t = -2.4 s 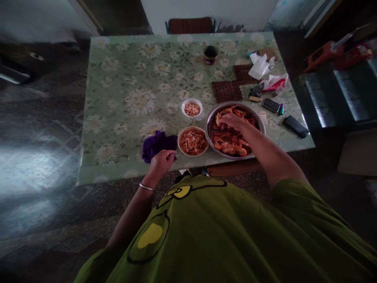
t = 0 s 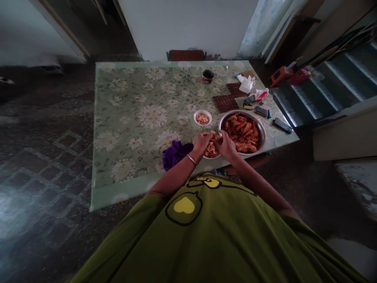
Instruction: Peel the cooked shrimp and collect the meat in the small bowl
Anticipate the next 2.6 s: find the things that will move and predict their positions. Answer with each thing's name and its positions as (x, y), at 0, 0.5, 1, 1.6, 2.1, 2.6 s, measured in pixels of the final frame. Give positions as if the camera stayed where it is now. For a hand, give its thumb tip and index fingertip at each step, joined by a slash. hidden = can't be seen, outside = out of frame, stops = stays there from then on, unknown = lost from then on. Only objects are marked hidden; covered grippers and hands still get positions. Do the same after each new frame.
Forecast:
right hand: (214, 140)/(215, 133) (216, 137)/(218, 143) (218, 136)/(220, 142) (220, 133)/(216, 135) stops

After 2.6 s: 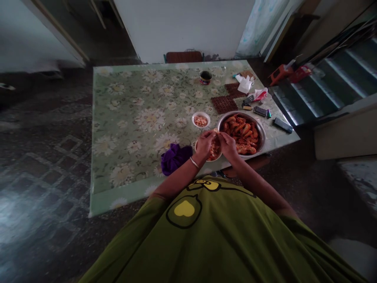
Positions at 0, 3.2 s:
cooked orange shrimp: (216, 132) (230, 127)
left hand: (217, 132)/(216, 133) (211, 155)/(220, 155)
right hand: (217, 134)/(215, 138) (228, 128)/(227, 130)

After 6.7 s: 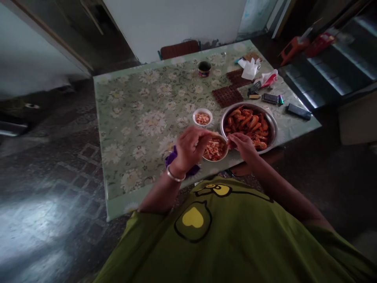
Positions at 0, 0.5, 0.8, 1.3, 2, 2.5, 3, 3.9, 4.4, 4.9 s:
cooked orange shrimp: (228, 141) (216, 140) (214, 140) hidden hidden hidden hidden hidden hidden hidden
cooked orange shrimp: hidden hidden hidden hidden hidden hidden hidden (254, 140) (250, 127) (235, 134)
left hand: (209, 136)/(211, 138) (211, 142)/(209, 145) (206, 140)/(208, 137) (206, 127)/(208, 127) unknown
right hand: (228, 135)/(229, 139) (218, 146)/(217, 147) (218, 147)/(214, 146) (256, 142)/(253, 143) (295, 140)/(290, 141) (291, 143)/(287, 145) (284, 144)/(281, 145) (259, 145)/(260, 143) (253, 129)/(257, 126) (235, 137)/(233, 134)

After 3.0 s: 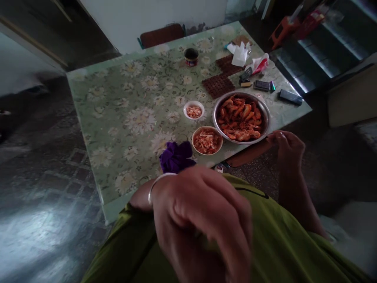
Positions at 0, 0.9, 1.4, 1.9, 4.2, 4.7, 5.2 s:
cooked orange shrimp: hidden (248, 130) (242, 117) (227, 126) (223, 119) (223, 119) (226, 122)
right hand: (276, 132)/(273, 133) (252, 135)/(253, 133) (246, 119)/(250, 115) (228, 129)/(225, 126) (229, 123)/(230, 121) stops

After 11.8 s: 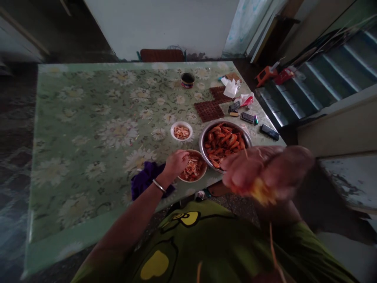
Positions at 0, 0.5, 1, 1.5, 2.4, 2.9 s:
cooked orange shrimp: (254, 190) (207, 145) (197, 149) (198, 149) (208, 158) (212, 155)
left hand: (186, 157)/(189, 155) (189, 154)/(192, 152) (194, 152)/(195, 152) (196, 156)/(197, 153) unknown
right hand: (263, 203)/(245, 176) (205, 149)/(207, 144) (198, 152)/(201, 149) (197, 155)/(195, 150) (208, 159)/(208, 161) (212, 157)/(211, 158)

